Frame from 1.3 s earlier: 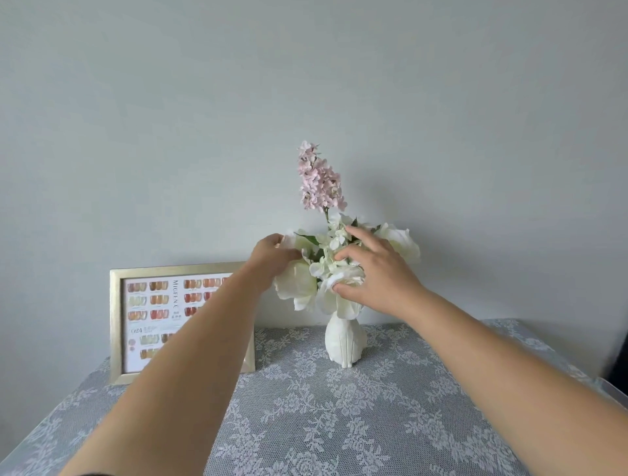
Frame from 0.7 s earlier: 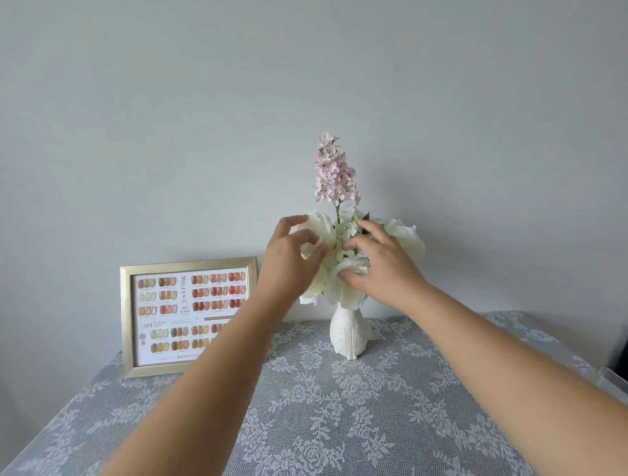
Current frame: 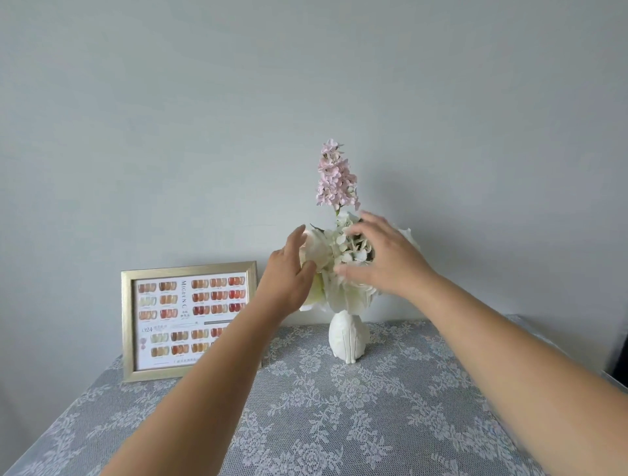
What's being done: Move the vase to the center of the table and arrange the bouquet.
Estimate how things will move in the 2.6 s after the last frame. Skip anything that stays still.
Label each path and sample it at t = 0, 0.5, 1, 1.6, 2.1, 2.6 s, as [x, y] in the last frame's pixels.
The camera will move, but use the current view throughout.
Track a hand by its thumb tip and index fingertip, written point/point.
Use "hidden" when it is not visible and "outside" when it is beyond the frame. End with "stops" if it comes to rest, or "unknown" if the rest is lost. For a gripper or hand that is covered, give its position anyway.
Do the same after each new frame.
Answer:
pink flower stem: [336, 181] [328, 178] [322, 186] [320, 198] [320, 204] [317, 207]
left hand: [311, 260]/[304, 227] [360, 274]/[314, 229] [364, 270]/[312, 231] stops
right hand: [338, 266]/[344, 235] [325, 192]/[341, 153] [340, 194]/[332, 195] [340, 205]/[332, 205] [337, 213]/[332, 210] [331, 217]/[332, 201]

